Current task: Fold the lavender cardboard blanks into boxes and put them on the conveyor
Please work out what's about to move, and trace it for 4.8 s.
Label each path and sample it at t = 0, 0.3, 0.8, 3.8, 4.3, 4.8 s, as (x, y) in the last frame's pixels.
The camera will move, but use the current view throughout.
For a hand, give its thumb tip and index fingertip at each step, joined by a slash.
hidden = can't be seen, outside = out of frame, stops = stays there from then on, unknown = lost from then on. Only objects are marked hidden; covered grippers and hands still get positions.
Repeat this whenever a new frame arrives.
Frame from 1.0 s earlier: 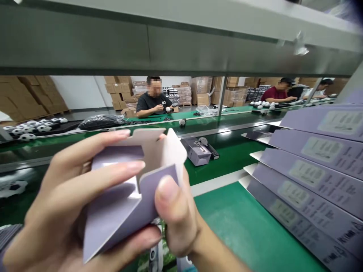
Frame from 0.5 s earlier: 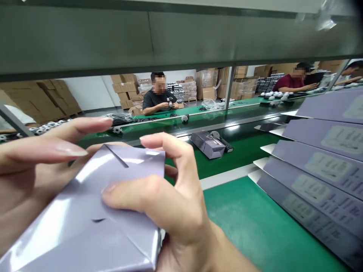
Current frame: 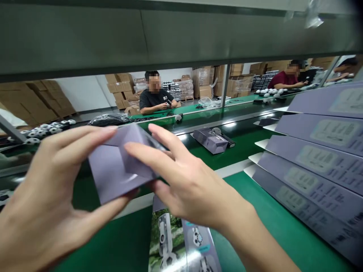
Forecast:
lavender cardboard box: (125, 162) (110, 140) (127, 163) (189, 159) stops
lavender cardboard box: (181, 242) (181, 242) (182, 230) (101, 212) (119, 193) (128, 165)
left hand: (132, 182)/(106, 124) (117, 151)/(92, 128) (133, 173)/(128, 166) unknown
right hand: (154, 179)/(128, 148) (180, 169)/(178, 153) (187, 203)/(193, 191) (120, 196)/(132, 131) (120, 223)/(141, 199) (130, 215)/(127, 158)

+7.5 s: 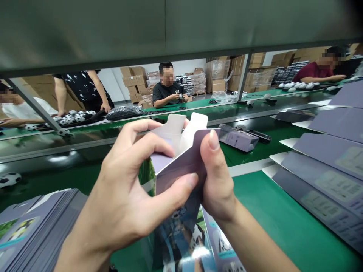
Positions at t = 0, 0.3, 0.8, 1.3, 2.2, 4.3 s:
lavender cardboard box: (177, 178) (181, 170) (170, 171) (161, 165) (173, 149) hidden
lavender cardboard box: (213, 246) (213, 246) (213, 246) (213, 246) (198, 227) (162, 189)
left hand: (192, 176)/(173, 153) (197, 179)/(192, 156) (198, 189)/(167, 137) (171, 198)/(162, 126) (169, 163)/(162, 146) unknown
right hand: (196, 129)/(171, 127) (207, 132)/(191, 121) (187, 158)/(178, 177) (158, 200)/(159, 137) (207, 186)/(206, 174) unknown

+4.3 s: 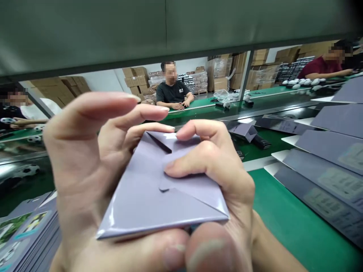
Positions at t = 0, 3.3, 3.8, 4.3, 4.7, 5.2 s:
lavender cardboard box: (164, 185) hidden (255, 132) stops
lavender cardboard box: hidden (217, 135) (190, 148) (158, 164) (154, 134) (165, 130)

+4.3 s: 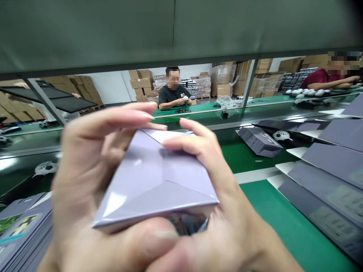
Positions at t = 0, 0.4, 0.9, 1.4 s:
lavender cardboard box: (159, 181) (155, 141) (166, 135) (158, 152)
lavender cardboard box: (197, 236) (197, 236) (191, 230) (193, 228)
right hand: (142, 257)/(164, 155) (194, 170)/(185, 140) (193, 203)/(200, 183) (200, 174)/(197, 163)

